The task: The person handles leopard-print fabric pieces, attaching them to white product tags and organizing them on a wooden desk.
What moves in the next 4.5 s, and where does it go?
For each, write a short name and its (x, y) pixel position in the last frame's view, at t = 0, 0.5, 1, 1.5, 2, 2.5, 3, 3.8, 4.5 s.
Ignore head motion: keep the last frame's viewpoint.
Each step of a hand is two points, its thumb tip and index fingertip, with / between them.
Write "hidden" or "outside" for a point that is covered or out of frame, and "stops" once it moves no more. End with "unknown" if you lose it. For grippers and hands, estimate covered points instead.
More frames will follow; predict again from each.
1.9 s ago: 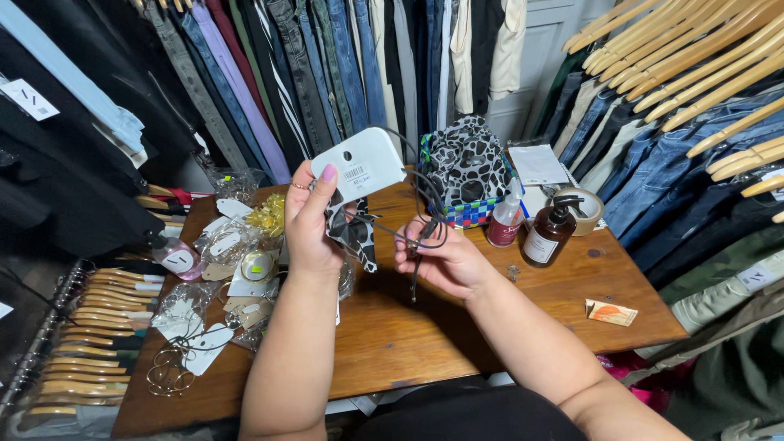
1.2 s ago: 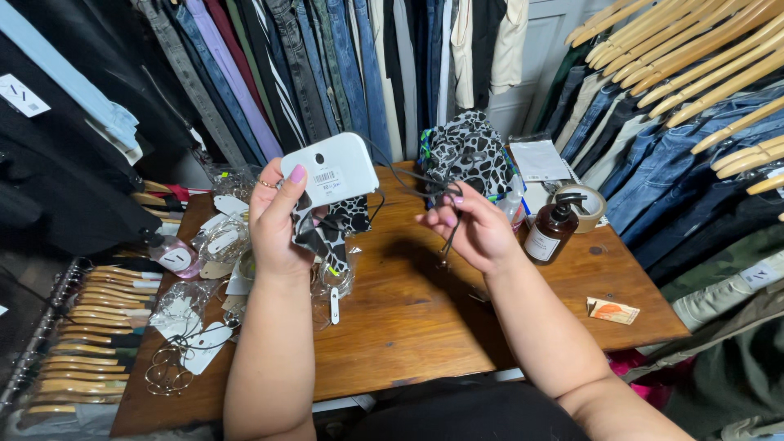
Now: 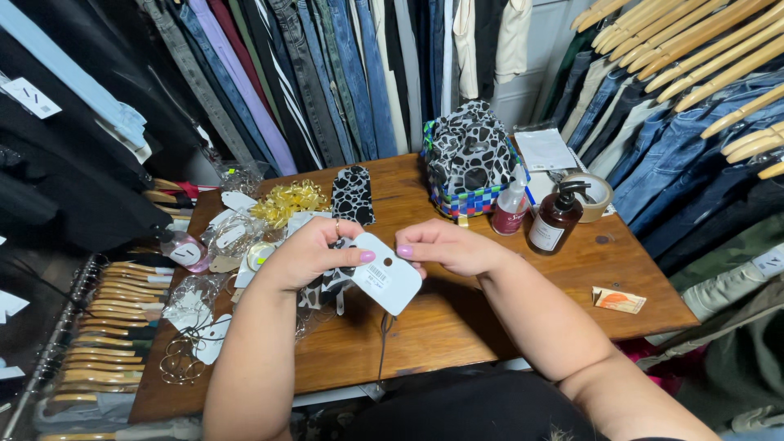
white display card with black cord necklace: (385, 274) (382, 271) (356, 185) (360, 197) (361, 203) (387, 227) (385, 200) (397, 244) (421, 228)
leopard-print gift bag: (326, 285) (322, 285) (339, 252) (337, 249) (341, 254) (351, 268) (366, 260) (365, 265) (368, 269)
left hand: (375, 260)/(373, 259) (371, 269)/(367, 264) (340, 190)/(339, 187) (352, 199)/(351, 195) (352, 209)/(350, 206) (375, 225)/(373, 220) (368, 206)/(365, 195) (387, 221)/(381, 224) (374, 218)/(378, 215)
right hand: (399, 249)/(409, 271) (396, 230)/(412, 249) (387, 244)/(383, 262) (413, 218)/(425, 235) (378, 251)/(383, 258) (389, 217)/(383, 213) (393, 200)/(388, 203) (394, 244)/(398, 250) (419, 223)/(417, 219)

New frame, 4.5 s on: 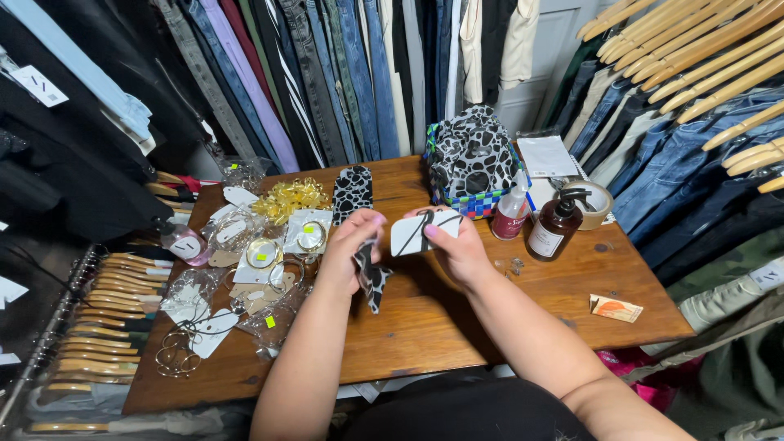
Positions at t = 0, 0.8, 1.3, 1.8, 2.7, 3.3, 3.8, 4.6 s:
white display card with black cord necklace: (424, 233) (414, 268) (419, 267) (397, 291) (417, 311) (434, 253) (430, 265) (457, 250)
leopard-print gift bag: (370, 272) (381, 232) (381, 252) (381, 255) (389, 266) (405, 245) (412, 263) (423, 230)
left hand: (378, 221)/(381, 219) (375, 226)/(361, 223) (377, 245)/(377, 234) (379, 245)/(385, 236) (370, 259)/(375, 254) (394, 255)/(395, 230) (401, 256)/(409, 248) (429, 263)/(429, 260)
right hand: (423, 228)/(421, 224) (406, 274)/(410, 265) (408, 277)/(410, 268) (391, 280)/(390, 280) (406, 302)/(408, 302) (426, 257)/(431, 252) (423, 270)/(430, 263) (448, 245)/(450, 246)

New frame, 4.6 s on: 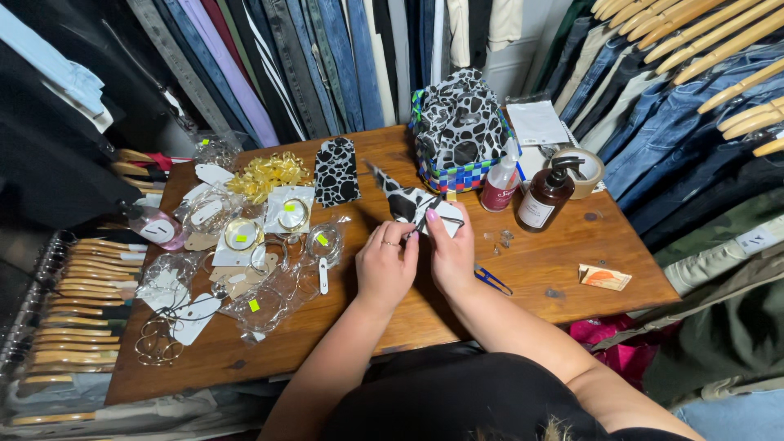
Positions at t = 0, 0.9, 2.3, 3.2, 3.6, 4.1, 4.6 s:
white display card with black cord necklace: (441, 219) (410, 228) hidden hidden hidden hidden hidden
leopard-print gift bag: (405, 200) (373, 201) (373, 260) (404, 280) (414, 269) (422, 266) (424, 256)
left hand: (412, 234)/(412, 231) (394, 240)/(399, 241) (365, 232)/(363, 226) (396, 255)/(388, 258) (393, 257)/(408, 229) (389, 229)/(399, 222) (388, 241)/(397, 235)
right hand: (431, 215)/(434, 215) (400, 216)/(397, 209) (383, 250)/(378, 250) (408, 299)/(395, 282) (424, 286)/(419, 273) (439, 282)/(435, 272) (437, 270)/(434, 261)

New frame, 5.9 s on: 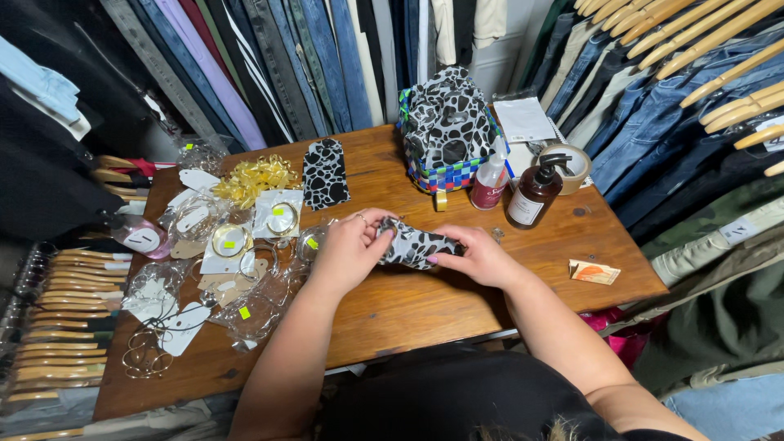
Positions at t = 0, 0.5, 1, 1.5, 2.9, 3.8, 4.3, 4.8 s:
leopard-print gift bag: (414, 246) (416, 242) (439, 193) (434, 137) hidden hidden hidden hidden
leopard-print gift bag: hidden hidden hidden hidden hidden (329, 243) (316, 232) (310, 243)
leopard-print gift bag: (325, 174) (325, 174) (325, 174) (325, 174) (331, 175) (348, 203) (372, 165) (350, 190)
left hand: (387, 234)/(394, 217) (377, 236)/(378, 232) (425, 189)/(422, 183) (421, 149)/(417, 138) (269, 271)/(271, 272) (331, 242)/(326, 228) (306, 229)/(307, 230) (306, 240)/(300, 233)
right hand: (430, 258)/(426, 242) (433, 255)/(430, 240) (437, 225)/(442, 207) (449, 147)/(450, 144) (345, 198)/(351, 200) (366, 183)/(363, 183) (408, 155)/(407, 156) (349, 217)/(350, 214)

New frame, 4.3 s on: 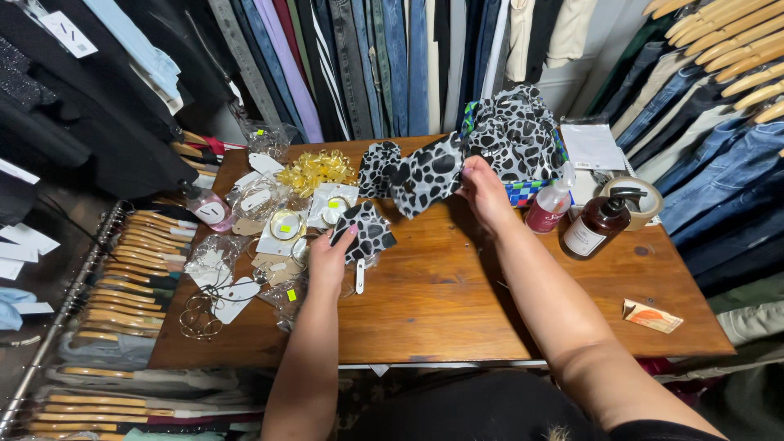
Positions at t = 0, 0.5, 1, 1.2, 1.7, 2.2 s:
leopard-print gift bag: (364, 232) (358, 242) (361, 244) (372, 239) (400, 253) (379, 247)
leopard-print gift bag: (428, 175) (401, 196) stops
left hand: (356, 227)/(356, 228) (354, 239)/(349, 231) (352, 242)/(345, 235) (351, 241)/(324, 230) (393, 250)/(393, 250) (384, 256)/(374, 258)
right hand: (465, 170)/(464, 171) (396, 222)/(397, 219) (399, 228)/(395, 234) (396, 232)/(403, 237) (385, 264)/(407, 259) (392, 268)/(394, 252)

